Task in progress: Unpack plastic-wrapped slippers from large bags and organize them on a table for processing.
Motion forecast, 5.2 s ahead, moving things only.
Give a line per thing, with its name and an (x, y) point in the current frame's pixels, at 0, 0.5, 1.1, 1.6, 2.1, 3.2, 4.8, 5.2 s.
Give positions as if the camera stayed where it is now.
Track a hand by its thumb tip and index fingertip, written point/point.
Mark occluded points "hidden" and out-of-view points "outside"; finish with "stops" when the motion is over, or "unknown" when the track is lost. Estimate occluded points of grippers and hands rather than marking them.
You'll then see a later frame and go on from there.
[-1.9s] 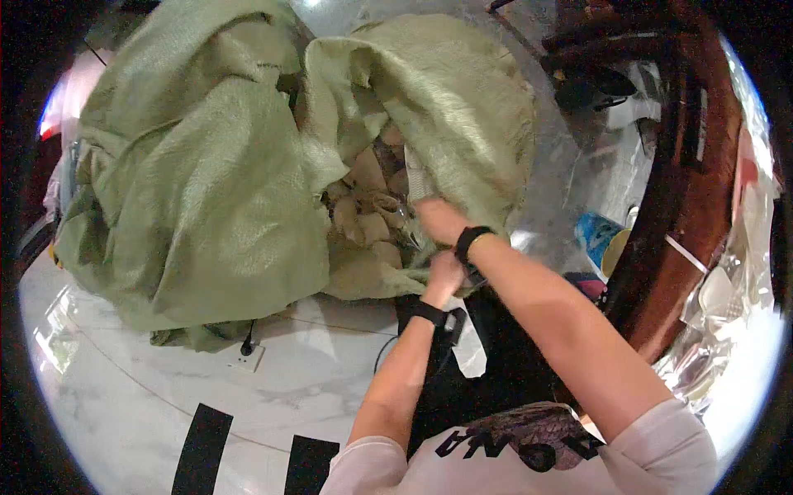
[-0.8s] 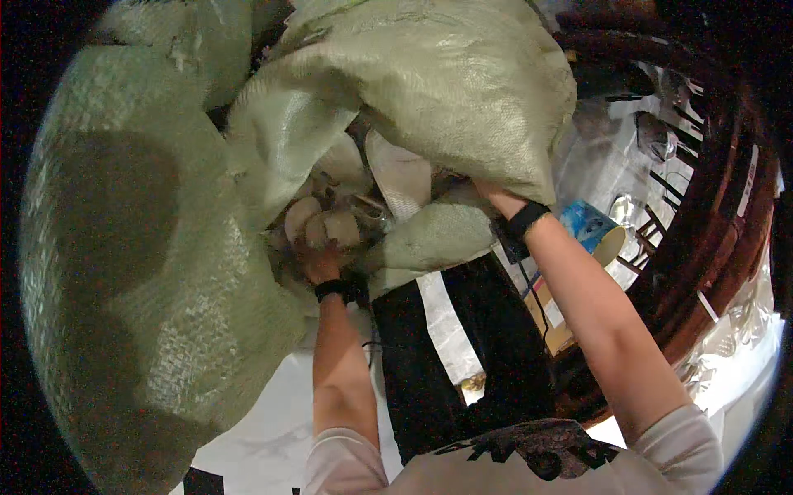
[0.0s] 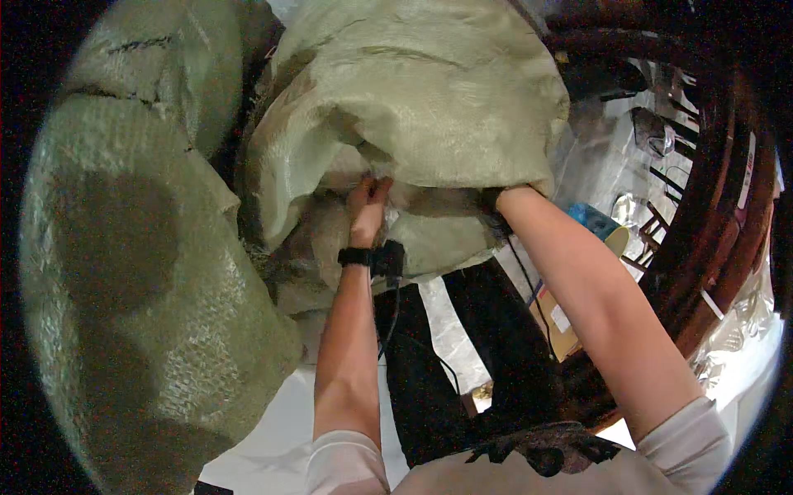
green woven sack: (409, 130) (409, 130) (409, 130) (409, 130) (409, 130) (414, 148) (541, 96) (541, 96)
large bundle of plastic-wrapped white slippers: (359, 204) (375, 366) hidden (724, 269) (737, 309) stops
bundle of plastic-wrapped white slippers: hidden hidden hidden hidden hidden (395, 216) (417, 236) (614, 453)
left hand: (387, 180)/(383, 181) (450, 407)/(424, 423) unknown
right hand: (467, 178)/(471, 149) (481, 342)/(469, 345) unknown

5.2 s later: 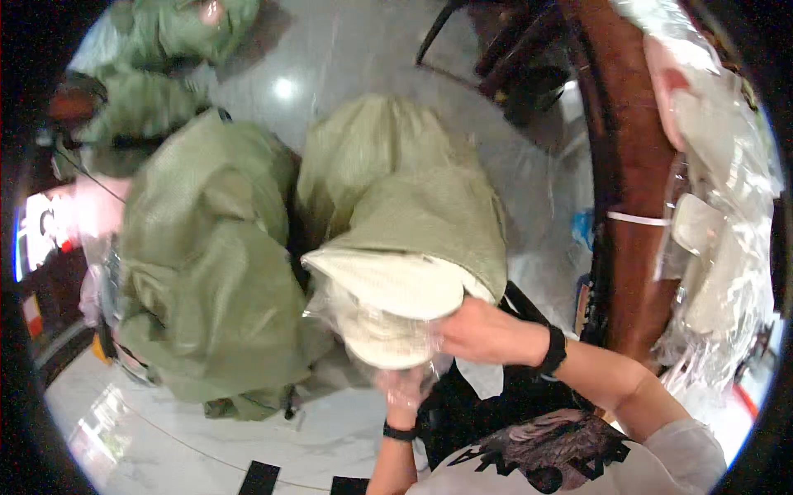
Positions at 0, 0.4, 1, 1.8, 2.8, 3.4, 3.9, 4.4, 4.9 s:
green woven sack: (399, 186) (399, 186) (399, 186) (399, 186) (357, 182) (382, 200) stops
bundle of plastic-wrapped white slippers: (384, 303) hidden (760, 285) (769, 200) hidden hidden hidden hidden hidden
small bundle of plastic-wrapped white slippers: hidden hidden hidden hidden hidden (381, 248) (394, 264) (396, 288) (418, 260)
left hand: (429, 364)/(415, 347) (704, 409)/(731, 380) (762, 291)/(767, 287) (430, 294)/(429, 293) (333, 211)/(325, 216) (358, 273)/(352, 263) (363, 275)/(358, 263) (353, 282)/(355, 277) (347, 275)/(357, 287)

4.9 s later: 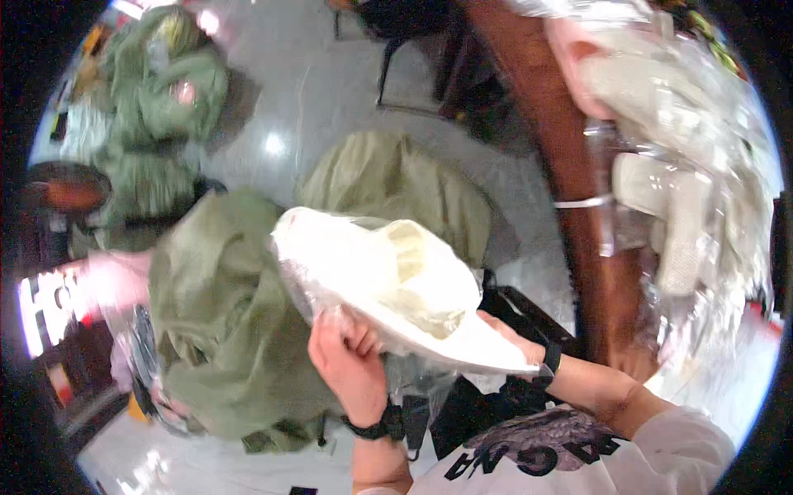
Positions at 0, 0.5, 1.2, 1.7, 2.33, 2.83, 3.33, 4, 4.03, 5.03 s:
green woven sack: (396, 192) (396, 192) (396, 192) (396, 192) (361, 258) (379, 250) (383, 233) stops
small bundle of plastic-wrapped white slippers: (390, 291) (736, 129) (712, 141) stops
unwrapped white slippers: hidden hidden hidden (387, 308) (350, 318) (404, 343) (403, 303) (412, 324) (411, 322) (638, 452)

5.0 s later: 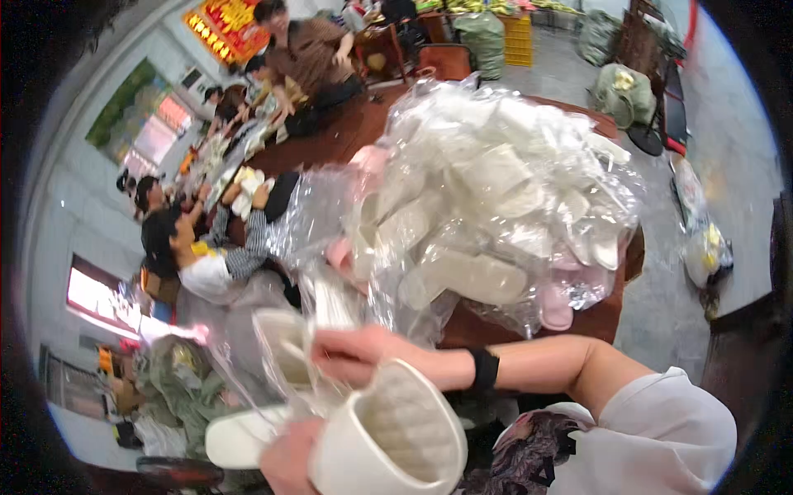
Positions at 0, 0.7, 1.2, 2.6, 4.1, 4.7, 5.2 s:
unwrapped white slippers: (372, 439) (419, 133) (408, 156) (412, 252) hidden hidden hidden
white slippers in clear plastic wrap: (297, 340) (474, 177) (466, 199) (450, 191) hidden hidden hidden
left hand: outside/(367, 487) (396, 117)/(400, 116) (399, 177)/(384, 151) (426, 329)/(408, 320) (589, 324)/(579, 288) (700, 228)/(697, 227) (710, 229)/(707, 231)
right hand: (333, 371)/(335, 363) (509, 114)/(508, 113) (485, 155)/(486, 150) (687, 295)/(688, 281) (729, 335)/(728, 334) (746, 267)/(745, 270) (745, 216)/(744, 219)

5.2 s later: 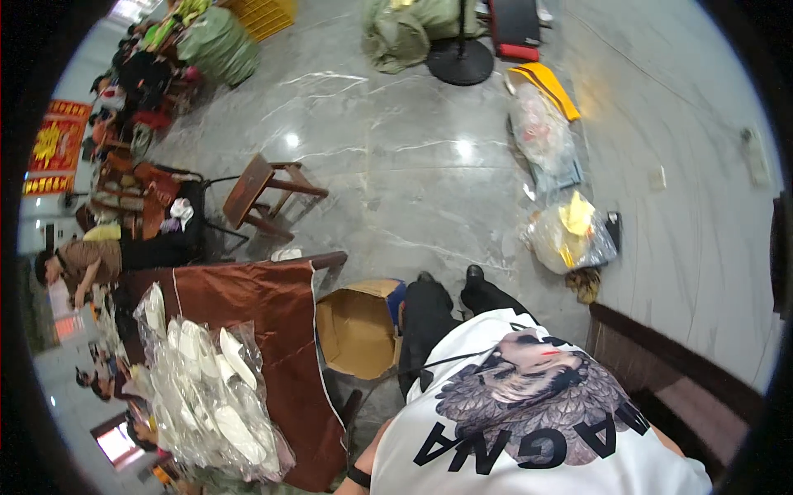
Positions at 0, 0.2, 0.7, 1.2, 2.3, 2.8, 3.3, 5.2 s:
pair of white slippers: (286, 255) (286, 255) (286, 255) (286, 255) (286, 255) (266, 259) (218, 199) (191, 296)
clear plastic slipper bag: (286, 255) (286, 255) (286, 255) (286, 255) (286, 255) (266, 260) (218, 199) (190, 295)
small wooden stool: (266, 194) (266, 194) (266, 194) (266, 194) (266, 194) (265, 196) (240, 175) hidden
left hand: (402, 451)/(404, 445) (411, 410)/(413, 403) (342, 354)/(347, 348) (280, 302)/(292, 296) (318, 249)/(319, 250) (277, 253)/(280, 255) (221, 214)/(224, 216) (211, 296)/(219, 302)
right hand: (578, 368)/(579, 360) (568, 326)/(567, 317) (452, 226)/(451, 215) (373, 132)/(373, 132) (302, 123)/(300, 121) (246, 181)/(257, 178) (249, 147)/(245, 149) (162, 288)/(165, 286)

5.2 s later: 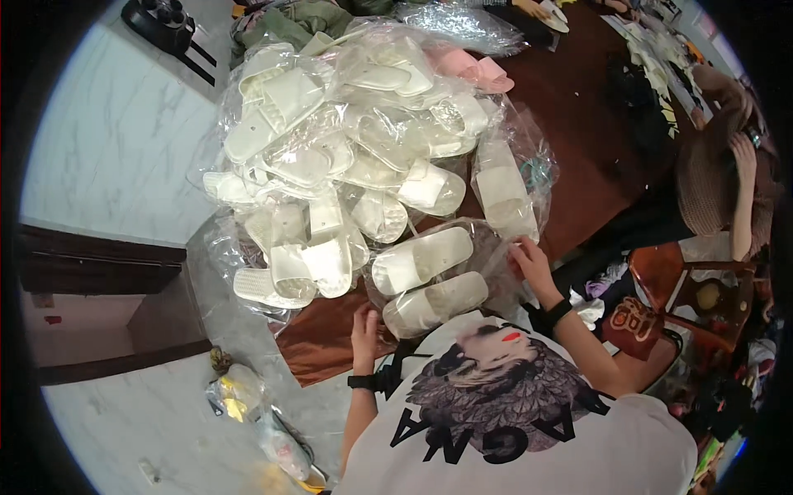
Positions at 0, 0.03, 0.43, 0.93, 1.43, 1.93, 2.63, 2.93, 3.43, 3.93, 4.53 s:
pair of white slippers: (429, 281) (429, 282) (434, 279) (440, 277) (430, 272) (427, 282) (471, 238) (556, 198) (564, 163) (512, 178) (573, 99)
clear plastic slipper bag: (436, 278) (438, 279) (440, 277) (444, 274) (434, 269) (428, 271) (413, 275) (429, 264) (433, 258) (433, 258) (432, 268)
left hand: (375, 313)/(369, 305) (370, 310)/(369, 304) (375, 295)/(379, 294) (382, 289)/(382, 288) (382, 293)/(377, 291) (375, 293)/(366, 290) (366, 293)/(363, 292) (363, 294)/(359, 294) (406, 279)/(402, 268) (406, 251)/(410, 238) (433, 273)/(430, 260)
right hand: (511, 251)/(510, 253) (511, 250)/(510, 252) (516, 254)/(511, 254) (493, 267)/(489, 257) (463, 240)/(457, 242) (464, 261)/(462, 267) (501, 222)/(496, 210) (592, 171)/(587, 157) (608, 142)/(604, 130) (558, 144)/(553, 131) (517, 176)/(515, 156)

